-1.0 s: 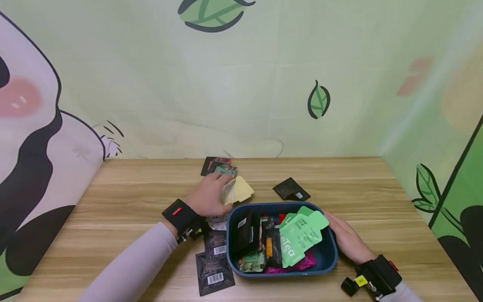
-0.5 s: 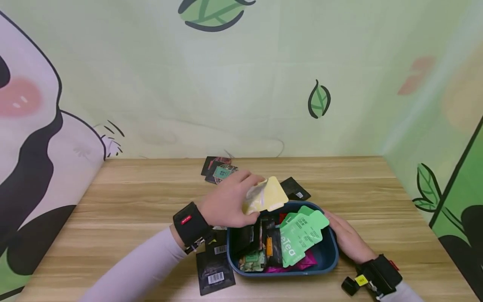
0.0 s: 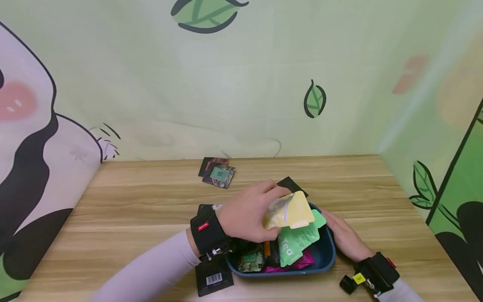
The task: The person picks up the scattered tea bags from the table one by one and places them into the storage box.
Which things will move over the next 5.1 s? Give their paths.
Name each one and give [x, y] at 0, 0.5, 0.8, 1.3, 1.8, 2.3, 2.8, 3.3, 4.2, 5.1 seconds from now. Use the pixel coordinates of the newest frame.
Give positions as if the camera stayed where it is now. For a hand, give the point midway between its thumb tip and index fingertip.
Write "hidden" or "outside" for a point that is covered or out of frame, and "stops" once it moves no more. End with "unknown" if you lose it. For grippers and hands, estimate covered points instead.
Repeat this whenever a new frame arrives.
dark tea packet with teal label: [219, 174] [219, 174] [219, 174] [225, 176] [222, 178] [230, 192] [249, 221] [253, 218] stops
dark tea packet with red label: [214, 164] [214, 164] [214, 164] [214, 164] [214, 164] [214, 164] [214, 164] [214, 164] [218, 172] [214, 176]
left hand: [280, 207] [258, 182] [236, 171] [228, 172] [224, 174] [237, 186] [255, 215] [251, 209] [223, 172] [218, 174]

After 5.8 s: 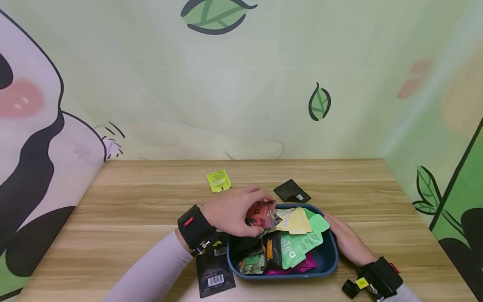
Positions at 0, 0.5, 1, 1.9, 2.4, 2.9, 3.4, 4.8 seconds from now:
dark tea packet with red label: [260, 215] [259, 223] [261, 226] [256, 222] stops
small lime-yellow tea packet: [219, 180] [219, 180] [219, 180] [221, 180] [221, 184] [218, 189] [214, 191] [252, 222]
left hand: [262, 209] [262, 218] [264, 219] [226, 177] [223, 183] [219, 187] [214, 188] [257, 220]

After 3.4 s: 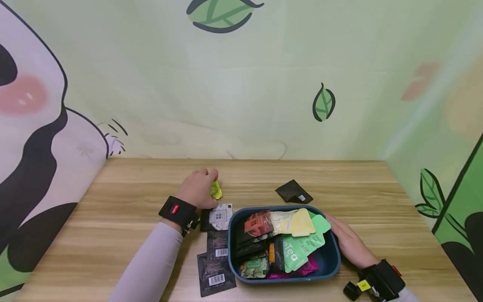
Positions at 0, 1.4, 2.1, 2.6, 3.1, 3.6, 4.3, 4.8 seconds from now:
small lime-yellow tea packet: [216, 190] [254, 222] [244, 225] stops
white and black patterned tea packet: [218, 217] [218, 217] [218, 217] [222, 215] [222, 212] [233, 204] [262, 257] [262, 257]
left hand: [216, 187] [259, 220] [224, 198] [224, 209] [223, 205] [233, 196] [267, 226] [236, 209]

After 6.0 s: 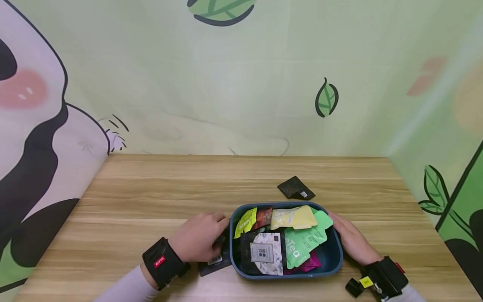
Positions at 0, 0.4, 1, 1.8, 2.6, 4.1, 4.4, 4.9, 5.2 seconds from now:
black tea packet with barcode: [222, 239] [223, 227] [272, 215] [301, 225] [302, 217] stops
black tea packet with barcode: [214, 262] [212, 256] [218, 260] [218, 260] [218, 260] [216, 253] [213, 255] [209, 237] [215, 215]
left hand: [225, 228] [218, 218] [258, 209] [285, 222] [228, 227] [218, 244] [214, 246] [209, 233] [214, 217]

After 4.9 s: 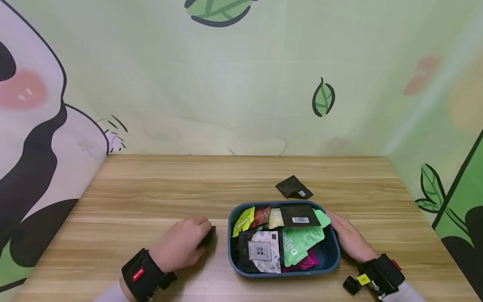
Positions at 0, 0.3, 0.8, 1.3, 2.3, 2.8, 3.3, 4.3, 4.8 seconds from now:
black tea packet with barcode: [208, 237] [214, 214] [274, 222] [322, 241] [309, 271] stops
creased black tea packet: [294, 188] [294, 188] [294, 188] [294, 188] [294, 188] [297, 190] [269, 185] [254, 191] [275, 230]
left hand: [208, 232] [212, 216] [267, 216] [305, 233] [286, 181] [289, 185] [264, 186] [246, 190] [271, 226]

